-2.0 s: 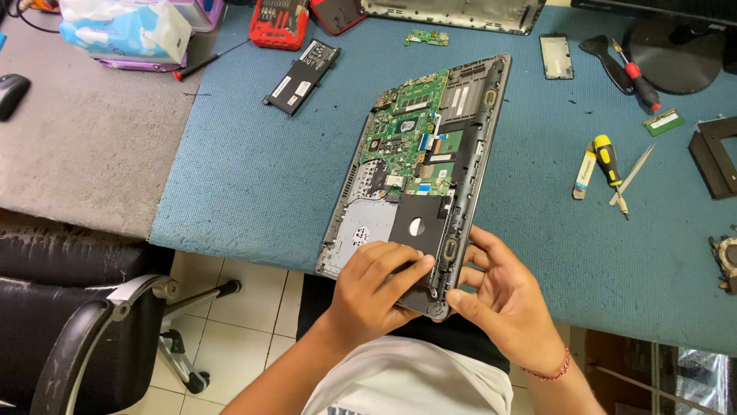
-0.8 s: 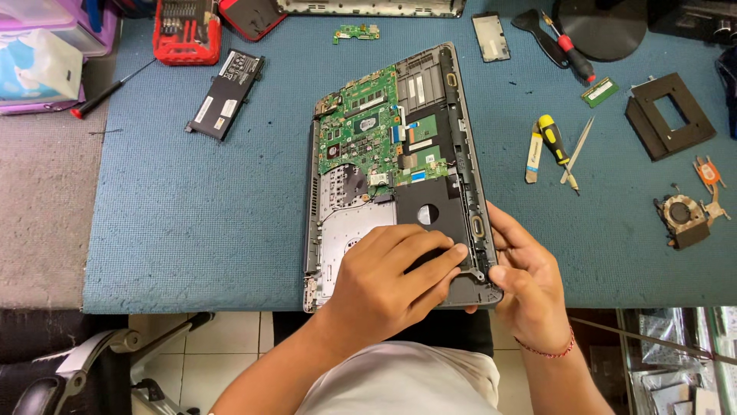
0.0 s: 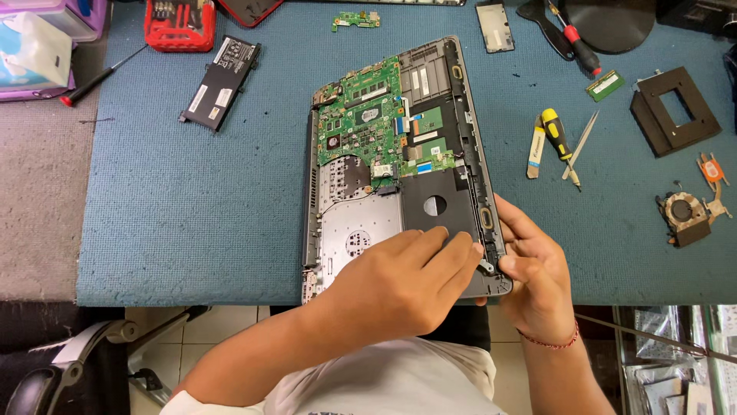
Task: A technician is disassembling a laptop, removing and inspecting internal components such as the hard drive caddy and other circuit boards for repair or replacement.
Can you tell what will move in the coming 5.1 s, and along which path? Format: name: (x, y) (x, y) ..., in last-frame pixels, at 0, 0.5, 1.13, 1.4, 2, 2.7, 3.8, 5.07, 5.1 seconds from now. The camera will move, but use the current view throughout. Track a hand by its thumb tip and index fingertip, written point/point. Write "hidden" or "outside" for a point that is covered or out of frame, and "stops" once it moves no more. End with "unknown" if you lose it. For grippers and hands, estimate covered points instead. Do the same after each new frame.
black hard drive in caddy: (438, 212) (442, 208) (441, 210) (443, 209) (450, 208) (454, 210) (455, 220) stops
left hand: (471, 256)/(467, 249) (467, 259)/(474, 248) (469, 262)/(474, 251) (466, 264)/(471, 251) (451, 307)/(413, 220) (431, 290)/(422, 219) (450, 287)/(442, 222) (471, 285)/(446, 208) (472, 284)/(449, 210)
right hand: (506, 258)/(486, 197) (512, 254)/(487, 193) (507, 255)/(486, 193) (508, 252)/(486, 193) (515, 249)/(486, 190) (518, 243)/(484, 192) (498, 249)/(490, 190) (480, 217)/(480, 204) (479, 218)/(480, 204)

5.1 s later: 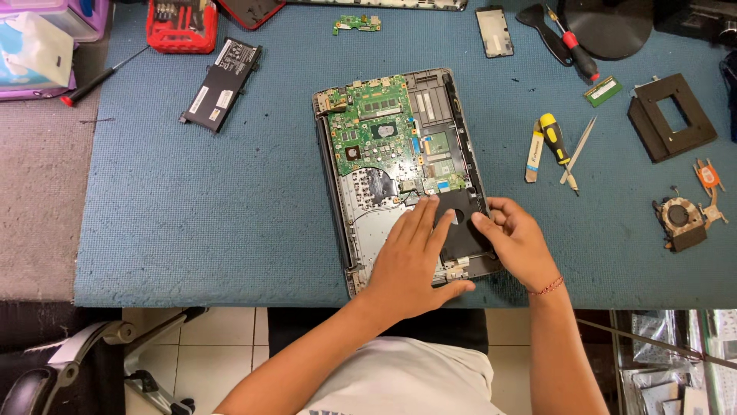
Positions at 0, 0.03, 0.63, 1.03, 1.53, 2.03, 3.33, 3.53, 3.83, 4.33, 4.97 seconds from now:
open laptop chassis: (405, 182) (406, 182) (408, 182) (426, 170) (390, 161) (376, 149) (386, 147) stops
black hard drive in caddy: (461, 224) (461, 224) (460, 222) (482, 198) (461, 125) (432, 105) (438, 99) (437, 98) (438, 96) (435, 103) (437, 104)
left hand: (474, 286)/(450, 210) (475, 285)/(453, 211) (389, 154)/(363, 110) (342, 94)/(332, 81) (268, 162)/(279, 177) (268, 175)/(278, 200) (271, 61)/(276, 56) (272, 60)/(276, 57) (274, 57)/(278, 53) (276, 61)/(280, 58) (278, 63)/(283, 58)
right hand: (482, 220)/(482, 206) (482, 220)/(483, 207) (486, 223)/(490, 204) (544, 214)/(519, 190) (524, 101)/(502, 96) (489, 61)/(484, 72) (426, 117)/(423, 119) (425, 118)/(421, 119) (422, 121)/(419, 119) (416, 118)/(411, 97) (417, 118)/(412, 95)

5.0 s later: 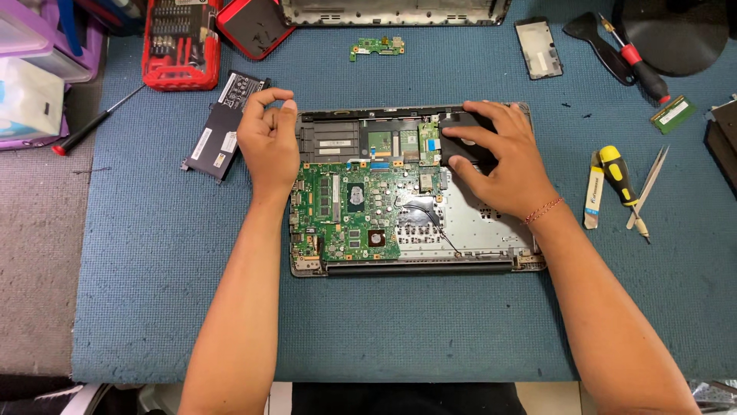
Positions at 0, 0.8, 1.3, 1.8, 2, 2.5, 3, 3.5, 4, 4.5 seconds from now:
right hand: (451, 159)/(445, 134) (446, 165)/(434, 156) (446, 165)/(434, 158) (451, 167)/(434, 155) (453, 166)/(459, 105) (452, 166)/(454, 119) (451, 172)/(448, 126) (465, 166)/(440, 150) (569, 116)/(556, 88) (510, 143)/(514, 131)

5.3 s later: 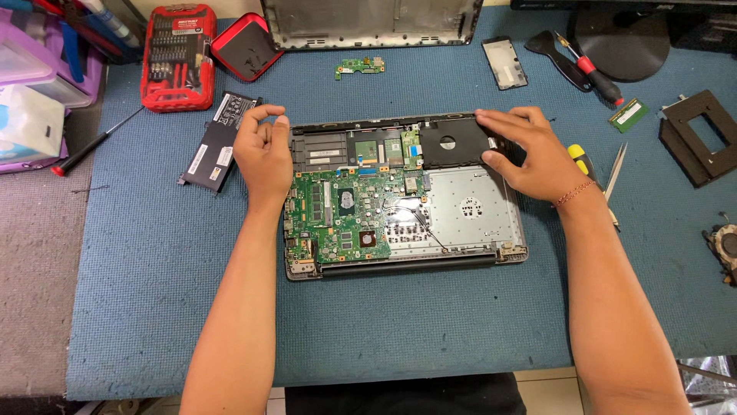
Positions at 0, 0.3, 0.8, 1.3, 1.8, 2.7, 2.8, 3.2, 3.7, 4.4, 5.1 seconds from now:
open laptop chassis: (401, 194) (401, 194) (401, 194) (401, 194) (401, 194) (413, 195) (419, 197) (424, 208) (445, 215) (445, 220) (450, 229)
black hard drive in caddy: (456, 142) (456, 142) (456, 142) (456, 142) (456, 142) (486, 150) (495, 154) (489, 156) (498, 156) (490, 159) (493, 166)
left hand: (281, 119)/(284, 113) (280, 120)/(285, 114) (282, 121)/(286, 114) (439, 180)/(448, 159) (487, 169)/(494, 144) (517, 186)/(552, 97) (516, 194)/(564, 105) (539, 187)/(569, 108) (564, 195)/(587, 99) (589, 221)/(609, 98) (578, 228)/(619, 113)
right hand: (483, 155)/(477, 121) (479, 158)/(478, 116) (490, 156)/(493, 116) (495, 162)/(492, 154) (524, 127)/(522, 117) (552, 130)/(527, 116) (562, 132)/(539, 122) (558, 144)/(536, 149) (553, 181)/(545, 177) (530, 185)/(528, 178) (540, 175)/(545, 99)

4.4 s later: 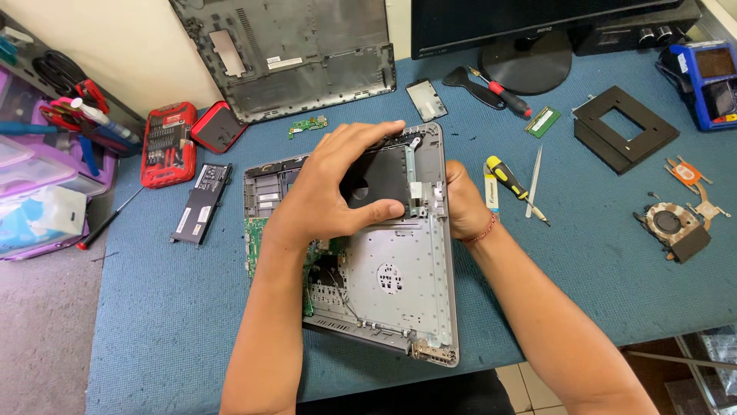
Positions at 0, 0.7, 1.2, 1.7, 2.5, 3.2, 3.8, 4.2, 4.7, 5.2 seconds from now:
open laptop chassis: (351, 234) (353, 241) (353, 242) (355, 242) (349, 228) (356, 214) (343, 227) stops
black hard drive in caddy: (378, 180) (379, 185) (379, 184) (381, 185) (381, 167) (382, 161) (390, 171) stops
yellow and black screwdriver: (510, 184) (510, 184) (510, 184) (510, 184) (510, 184) (510, 184) (510, 184) (511, 181) (520, 125) (503, 111)
left hand: (410, 213)/(404, 124) (404, 220)/(409, 132) (401, 212)/(412, 133) (406, 207)/(411, 132) (397, 171)/(405, 121) (286, 144)/(278, 116) (215, 180)/(231, 164) (234, 179)/(241, 164) stops
right hand: (411, 195)/(414, 190) (408, 186)/(413, 127) (413, 183)/(412, 123) (412, 187)/(418, 121) (407, 177)/(404, 129) (423, 154)/(418, 129) (417, 147)/(425, 170) (480, 172)/(503, 167) (516, 127)/(519, 138) (498, 110)/(516, 108)

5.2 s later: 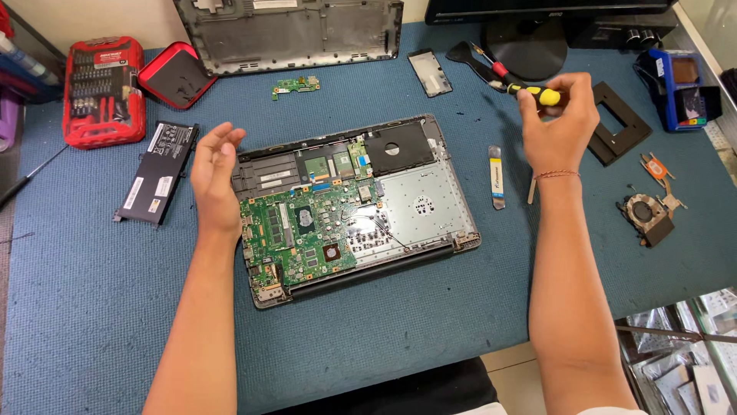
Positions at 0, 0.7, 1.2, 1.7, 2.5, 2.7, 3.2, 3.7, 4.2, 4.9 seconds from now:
yellow and black screwdriver: (532, 93) (531, 110) (511, 120) (511, 135) stops
small green circuit board: (296, 85) (296, 85) (296, 85) (296, 85) (282, 101) (314, 139) (345, 161) (343, 161) (341, 174) (338, 179)
left hand: (227, 146)/(230, 127) (227, 154)/(230, 126) (200, 147)/(205, 126) (202, 141)/(199, 126) (214, 146)/(207, 131) (279, 173)/(267, 143) (318, 183)/(310, 163) (314, 181)/(307, 166) (307, 172)/(302, 161) (307, 178)/(306, 175)
right hand: (524, 92)/(547, 91) (522, 107)/(519, 107) (506, 124)/(509, 109) (348, 105)/(340, 89) (308, 103)/(301, 89) (336, 153)/(334, 136) (374, 170)/(369, 157) (369, 169)/(368, 151) (367, 171)/(360, 169) (371, 177)/(356, 176)

